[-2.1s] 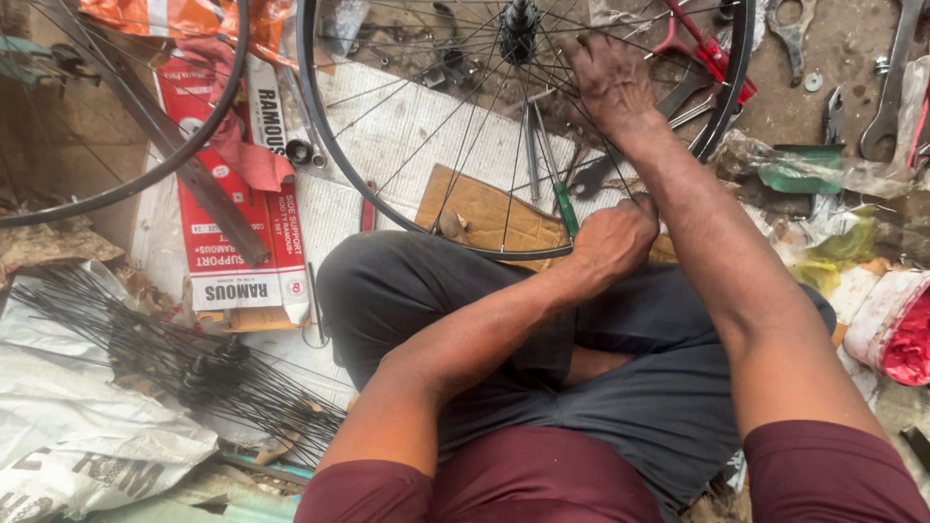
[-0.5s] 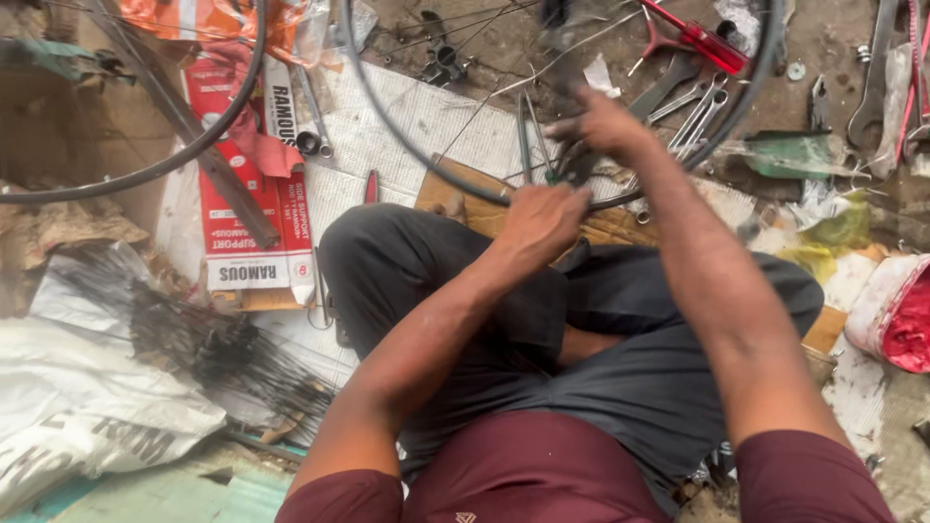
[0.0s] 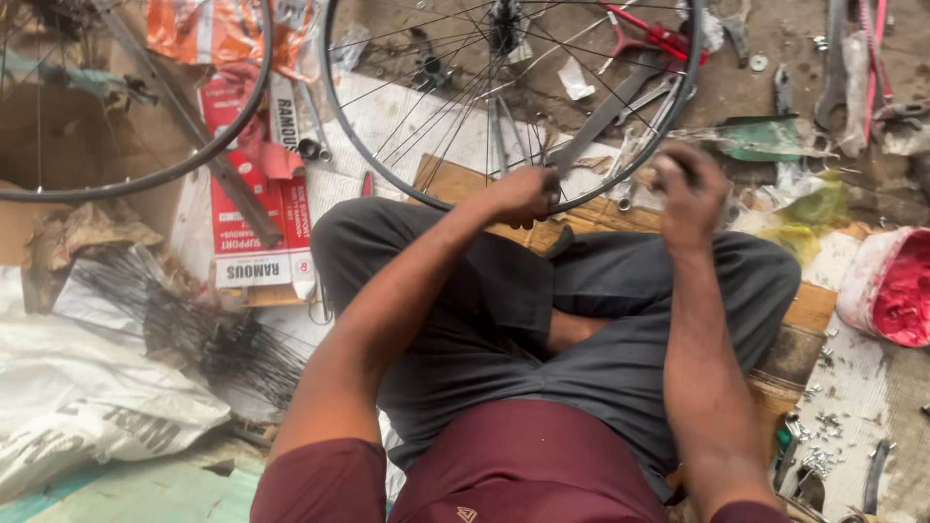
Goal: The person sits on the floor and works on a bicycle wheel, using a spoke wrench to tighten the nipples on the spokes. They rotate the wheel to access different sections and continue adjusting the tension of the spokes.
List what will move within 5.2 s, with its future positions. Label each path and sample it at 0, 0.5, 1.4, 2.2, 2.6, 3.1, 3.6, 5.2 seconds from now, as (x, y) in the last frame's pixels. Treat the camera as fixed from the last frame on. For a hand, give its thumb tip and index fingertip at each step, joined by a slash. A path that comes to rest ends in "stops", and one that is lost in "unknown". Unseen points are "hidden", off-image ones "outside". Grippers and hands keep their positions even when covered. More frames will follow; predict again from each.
black spoked bicycle wheel: (509, 36) (553, 49) (527, 46) (523, 95) (523, 105) (552, 95) (557, 87) (529, 44)
left hand: (557, 195)/(553, 196) (577, 213)/(569, 220) outside/(463, 6) (557, 174)/(556, 163) (563, 212)/(548, 212) (559, 214)/(555, 209) (572, 196)/(548, 179) (574, 189)/(570, 186)
right hand: (664, 162)/(666, 151) (678, 165)/(678, 160) (653, 163)/(653, 160) (654, 162)/(659, 165) (831, 254)/(837, 252) (852, 471)/(885, 470) (853, 447)/(894, 442) unknown

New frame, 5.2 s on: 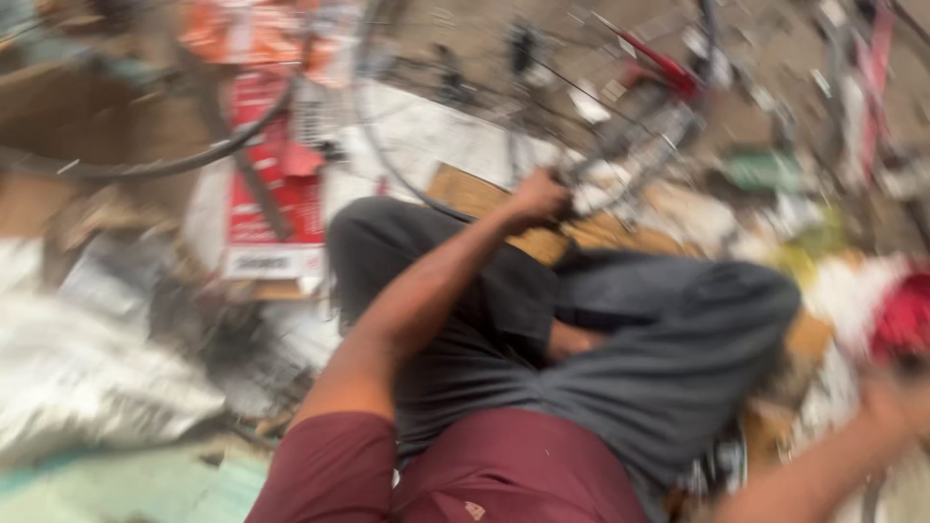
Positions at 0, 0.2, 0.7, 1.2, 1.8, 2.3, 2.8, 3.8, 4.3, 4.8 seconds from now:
black spoked bicycle wheel: (530, 55) (526, 97) (515, 121) (508, 128) (525, 100) (530, 57) (532, 62) (532, 54) (535, 52) (522, 64)
left hand: (571, 194)/(568, 191) (583, 200)/(578, 197) (594, 193)/(584, 190) (595, 195)/(585, 189) (592, 204)/(580, 199) (589, 211)/(581, 215) (597, 206)/(585, 211) (603, 200)/(593, 206) (599, 200)/(585, 204) (589, 214)/(571, 211)

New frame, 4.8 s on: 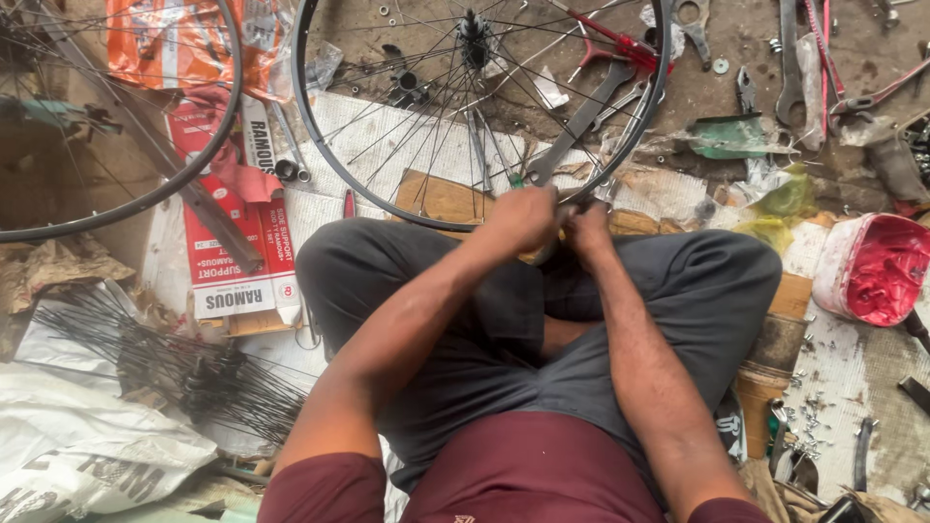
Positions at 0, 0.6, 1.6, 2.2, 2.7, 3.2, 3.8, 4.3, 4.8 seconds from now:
black spoked bicycle wheel: (480, 55) (487, 39) (635, 13) (519, 8) (528, 77) (501, 55) (472, 69) (479, 66) (480, 71)
left hand: (566, 206)/(546, 204) (552, 197)/(552, 180) (577, 141)/(554, 85) (563, 147)/(580, 72) (572, 126)/(573, 117) (531, 114)/(506, 119) (443, 132)/(436, 137) (485, 136)/(477, 143) (467, 135)/(465, 144)
right hand: (562, 206)/(560, 204) (514, 70)/(506, 48) outside outside unknown

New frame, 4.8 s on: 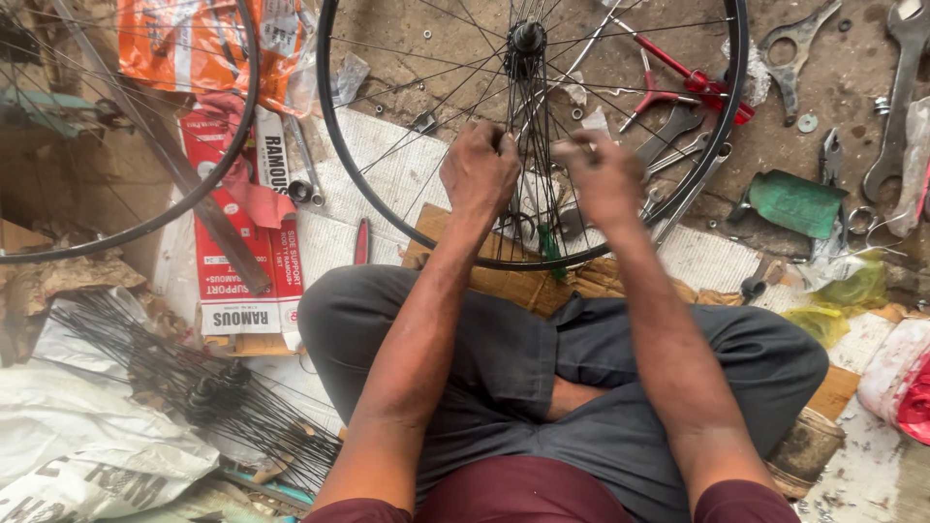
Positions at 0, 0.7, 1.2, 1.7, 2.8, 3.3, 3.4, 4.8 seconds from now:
black spoked bicycle wheel: (530, 58) (532, 57) (526, 58) (528, 61) (534, 55) (532, 59) (535, 56) (550, 54)
left hand: (503, 137)/(499, 146) (527, 139)/(514, 130) (534, 133)/(539, 133) (533, 134)/(530, 131) (546, 137)/(547, 147) (543, 147)/(540, 149) (536, 145)/(524, 140) (555, 140)/(548, 129)
right hand: (572, 149)/(580, 135) (585, 124)/(586, 115) (548, 92)/(557, 105) (571, 101)/(577, 93) (564, 149)/(565, 146) (559, 166)/(563, 155) (567, 158)/(570, 155) (544, 204)/(547, 199)

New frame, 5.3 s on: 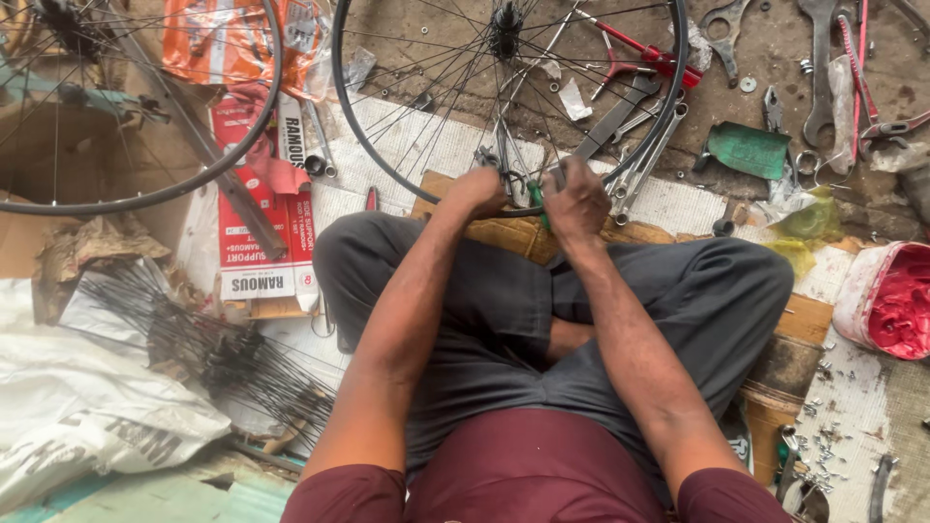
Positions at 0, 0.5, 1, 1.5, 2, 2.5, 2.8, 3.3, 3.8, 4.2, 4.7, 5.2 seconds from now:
black spoked bicycle wheel: (509, 41) (496, 32) (467, 51) (471, 68) (467, 98) stops
left hand: (494, 191)/(490, 189) (537, 191)/(527, 201) (540, 171)/(528, 167) (542, 169)/(529, 168) (540, 160)/(530, 162) (542, 161)/(533, 157) stops
right hand: (550, 174)/(563, 171) (635, 147)/(641, 145) (604, 180)/(598, 176) (556, 205)/(557, 199) (555, 205)/(558, 195) (549, 206)/(557, 202) (548, 203)/(552, 194) (537, 192)/(544, 190) stops

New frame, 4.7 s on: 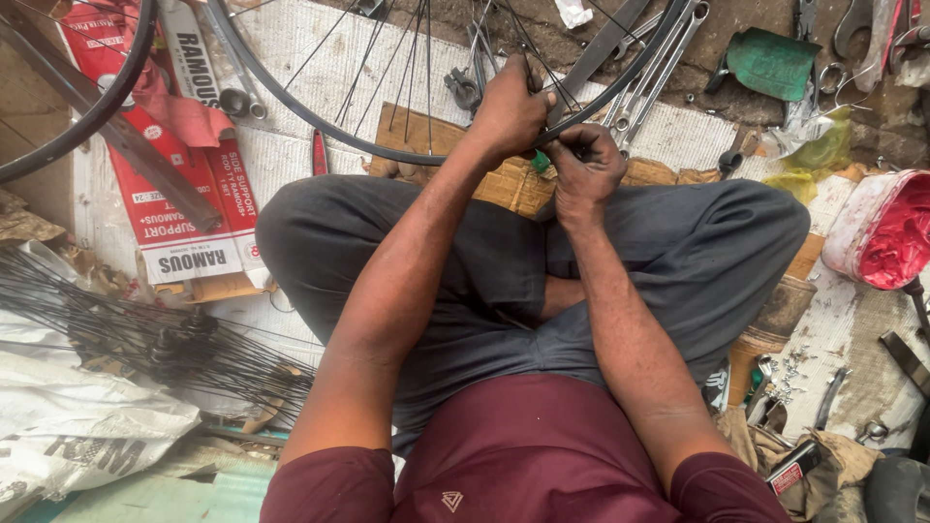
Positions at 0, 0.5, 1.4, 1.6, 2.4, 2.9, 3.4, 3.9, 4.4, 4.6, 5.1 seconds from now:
black spoked bicycle wheel: (448, 20) (446, 18) outside outside outside outside outside outside outside outside outside
left hand: (551, 94)/(531, 85) (551, 90)/(534, 83) (548, 110)/(538, 116) (557, 112)/(548, 113) (553, 98)/(530, 109) (554, 95)/(539, 107) (548, 102)/(528, 109) (520, 108)/(502, 119) (482, 98)/(469, 92) (494, 101)/(485, 94) (530, 76)/(516, 83)
right hand: (548, 140)/(563, 138) (550, 141)/(555, 138) (543, 130)/(552, 114) (550, 133)/(556, 123) (549, 124)/(554, 115) (618, 104)/(617, 92) (651, 93)/(658, 80) (618, 89)/(624, 84) (526, 119)/(532, 107) (517, 119)/(526, 110) (520, 103)/(526, 98)

